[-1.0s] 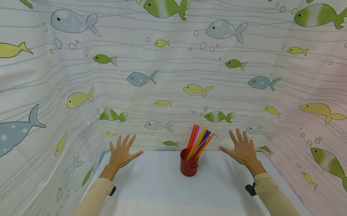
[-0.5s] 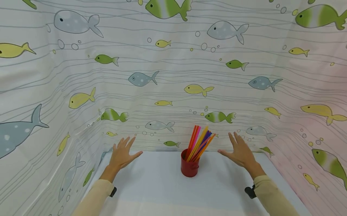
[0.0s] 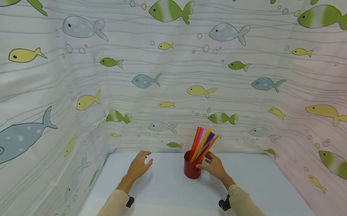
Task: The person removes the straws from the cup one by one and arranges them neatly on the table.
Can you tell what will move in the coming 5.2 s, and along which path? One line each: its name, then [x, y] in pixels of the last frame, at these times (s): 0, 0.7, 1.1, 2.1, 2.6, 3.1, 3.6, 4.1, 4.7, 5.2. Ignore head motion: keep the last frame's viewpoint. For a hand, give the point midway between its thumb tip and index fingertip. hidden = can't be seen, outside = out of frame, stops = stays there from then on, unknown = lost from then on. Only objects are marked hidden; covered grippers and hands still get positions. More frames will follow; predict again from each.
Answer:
bunch of colorful straws: [201, 148] [201, 148] [201, 148] [188, 146] [191, 141] stops
left hand: [148, 157] [154, 162] [161, 159] [172, 159] [173, 158] [172, 160] [172, 160] [172, 160] [176, 157] [184, 155]
right hand: [197, 159] [193, 157] [192, 158] [180, 149] [190, 153] stops

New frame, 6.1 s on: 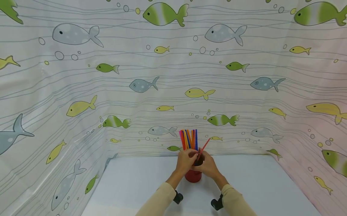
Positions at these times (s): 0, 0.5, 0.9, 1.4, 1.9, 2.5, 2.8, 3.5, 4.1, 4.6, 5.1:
red straw: [201, 154] [203, 154] [202, 152] [196, 140] [175, 144] [168, 161] [168, 170] [169, 181] [169, 183] stops
left hand: [195, 154] [199, 158] [199, 155] [194, 142] [173, 143] [164, 156] [165, 164] [167, 174] [167, 177] stops

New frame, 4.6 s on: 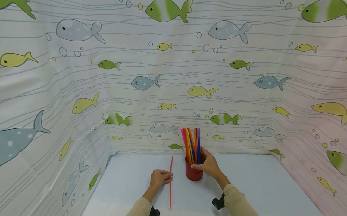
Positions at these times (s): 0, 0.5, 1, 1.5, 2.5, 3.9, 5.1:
left hand: [168, 175] [168, 177] [167, 178] [167, 179] [190, 155] [193, 152] [176, 131]

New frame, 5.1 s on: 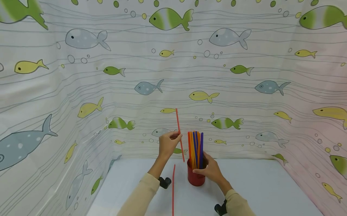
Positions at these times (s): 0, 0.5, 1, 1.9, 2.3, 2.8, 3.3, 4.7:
red straw: [179, 135] [171, 150] [166, 166] [168, 185] [169, 188] [168, 189] [170, 190] [172, 173]
left hand: [178, 135] [168, 147] [163, 162] [166, 181] [167, 183] [167, 185] [167, 185] [190, 155]

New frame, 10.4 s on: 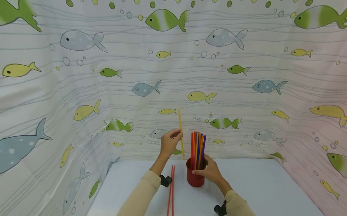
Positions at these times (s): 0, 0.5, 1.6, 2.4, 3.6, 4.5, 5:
yellow straw: [181, 134] [172, 146] [164, 180] [166, 186] [166, 190] [167, 179] [167, 179]
left hand: [179, 133] [169, 142] [164, 174] [165, 182] [166, 184] [183, 157] [192, 156]

